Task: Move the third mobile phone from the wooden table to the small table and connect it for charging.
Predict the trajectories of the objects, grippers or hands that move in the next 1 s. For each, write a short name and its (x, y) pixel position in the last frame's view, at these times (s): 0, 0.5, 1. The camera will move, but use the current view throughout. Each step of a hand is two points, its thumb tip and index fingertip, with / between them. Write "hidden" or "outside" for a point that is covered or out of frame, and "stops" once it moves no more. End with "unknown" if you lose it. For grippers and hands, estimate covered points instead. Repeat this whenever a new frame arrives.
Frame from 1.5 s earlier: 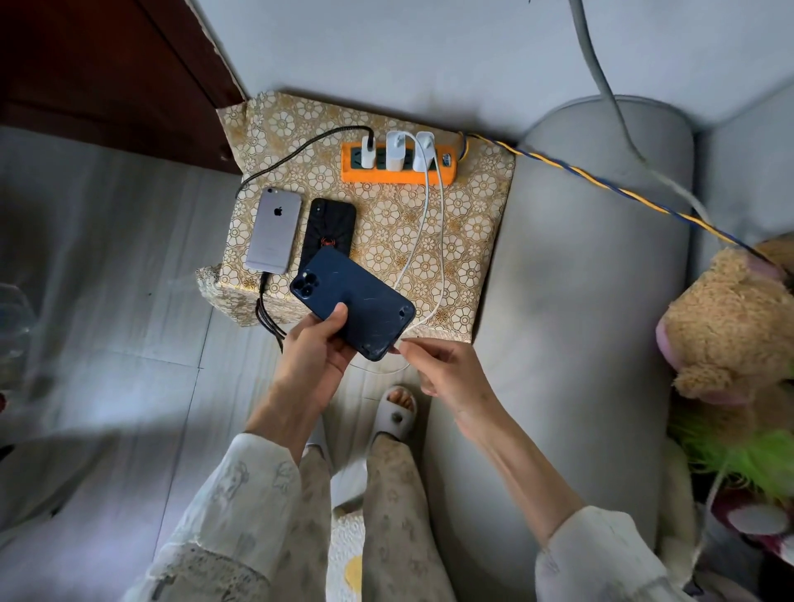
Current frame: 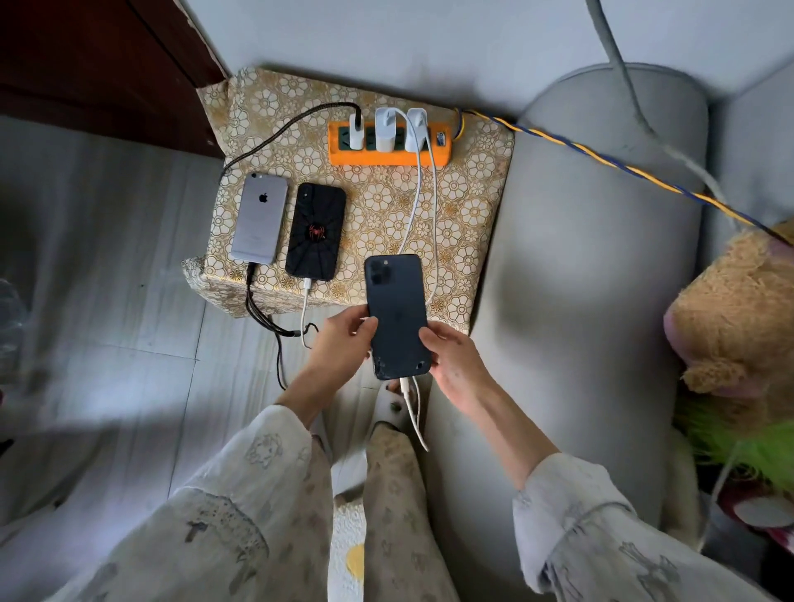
dark blue smartphone: (397, 315) (445, 277) (419, 247)
white charging cable: (433, 295) (439, 365) (408, 343)
left hand: (372, 317)/(379, 308) (319, 296)/(314, 268) (307, 286)/(317, 238)
right hand: (418, 332)/(410, 327) (459, 298)/(449, 292) (434, 263)/(428, 260)

